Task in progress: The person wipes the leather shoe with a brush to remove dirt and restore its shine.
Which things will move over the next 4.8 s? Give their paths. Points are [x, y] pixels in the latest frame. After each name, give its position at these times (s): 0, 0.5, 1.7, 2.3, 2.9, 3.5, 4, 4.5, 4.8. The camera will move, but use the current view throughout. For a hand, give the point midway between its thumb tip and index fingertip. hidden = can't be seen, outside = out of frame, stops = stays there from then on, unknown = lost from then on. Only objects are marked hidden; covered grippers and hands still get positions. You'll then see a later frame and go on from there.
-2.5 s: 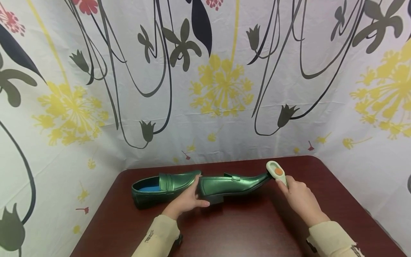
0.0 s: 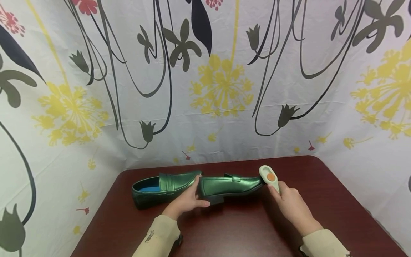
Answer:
pale green brush with orange button: [270, 178] [268, 179] [256, 182] [244, 183] [227, 185] [218, 188] [211, 192] [212, 195] [216, 196]
right hand: [276, 187] [273, 187] [261, 191] [249, 191] [233, 195] [224, 196] [219, 200] [220, 203] [225, 205]

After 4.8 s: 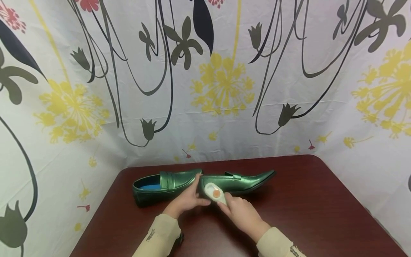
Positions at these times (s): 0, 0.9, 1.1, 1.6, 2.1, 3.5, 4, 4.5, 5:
metallic green leather loafer: [234, 185] [235, 184] [235, 184] [235, 181] [230, 184] [236, 189] [239, 196] [241, 201] [239, 204]
pale green brush with orange button: [216, 194] [228, 195] [230, 195] [237, 194] [243, 191] [278, 184] [285, 188] [266, 187] [247, 191]
left hand: [209, 186] [209, 186] [209, 186] [209, 186] [209, 186] [212, 188] [213, 196] [214, 203] [215, 206]
right hand: [225, 203] [238, 204] [240, 204] [247, 204] [253, 201] [285, 192] [292, 196] [273, 196] [253, 199]

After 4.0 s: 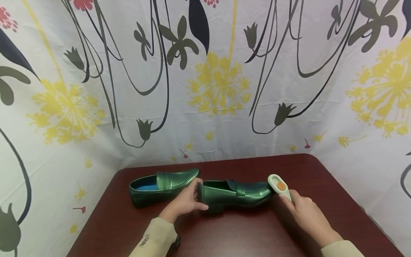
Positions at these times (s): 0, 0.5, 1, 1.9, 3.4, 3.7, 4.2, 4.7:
metallic green leather loafer: [236, 195] [238, 200] [236, 203] [239, 202] [239, 202] [239, 201] stops
pale green brush with orange button: [281, 187] [263, 186] [243, 190] [256, 193] [281, 192] [280, 191] [282, 190] [280, 192]
left hand: [210, 196] [211, 203] [212, 206] [212, 207] [210, 192] [209, 191] [210, 186] [207, 191]
right hand: [288, 195] [269, 195] [249, 198] [260, 200] [288, 201] [287, 199] [290, 198] [286, 199]

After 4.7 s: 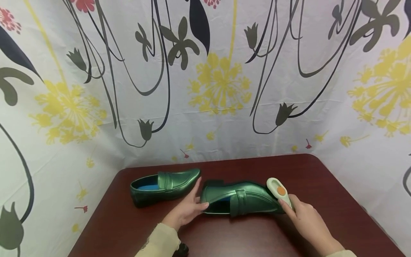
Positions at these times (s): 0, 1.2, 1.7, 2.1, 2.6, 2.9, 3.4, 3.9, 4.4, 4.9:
pale green brush with orange button: [281, 192] [285, 185] [288, 188] [289, 188] [284, 188] [282, 187] [280, 186] [269, 183] [259, 183] [249, 184]
left hand: [208, 191] [215, 197] [214, 200] stops
right hand: [287, 200] [291, 194] [295, 196] [295, 196] [290, 196] [288, 196] [285, 195] [273, 191] [264, 190] [255, 193]

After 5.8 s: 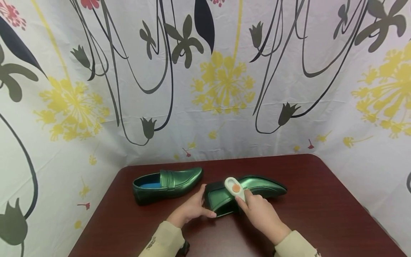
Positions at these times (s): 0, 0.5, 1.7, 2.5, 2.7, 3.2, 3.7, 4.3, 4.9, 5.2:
pale green brush with orange button: [236, 189] [226, 194] [217, 199] [236, 188] [237, 188] [245, 186] [257, 184] [276, 185] [284, 187] [291, 190]
right hand: [243, 199] [234, 204] [227, 208] [244, 199] [246, 198] [254, 194] [266, 192] [283, 195] [291, 196] [296, 197]

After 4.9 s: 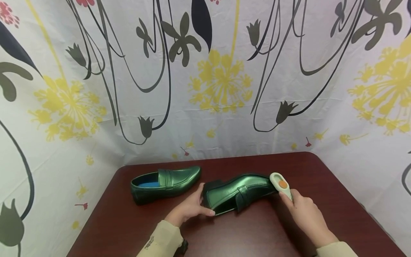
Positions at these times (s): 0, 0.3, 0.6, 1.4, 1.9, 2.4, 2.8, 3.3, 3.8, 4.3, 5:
pale green brush with orange button: [282, 185] [289, 187] [291, 188] [284, 185] [276, 182] [261, 179] [251, 181] [244, 183] [241, 184] [235, 186] [224, 190]
right hand: [288, 194] [294, 195] [296, 196] [289, 194] [280, 191] [266, 187] [258, 189] [251, 192] [248, 195] [242, 196] [232, 199]

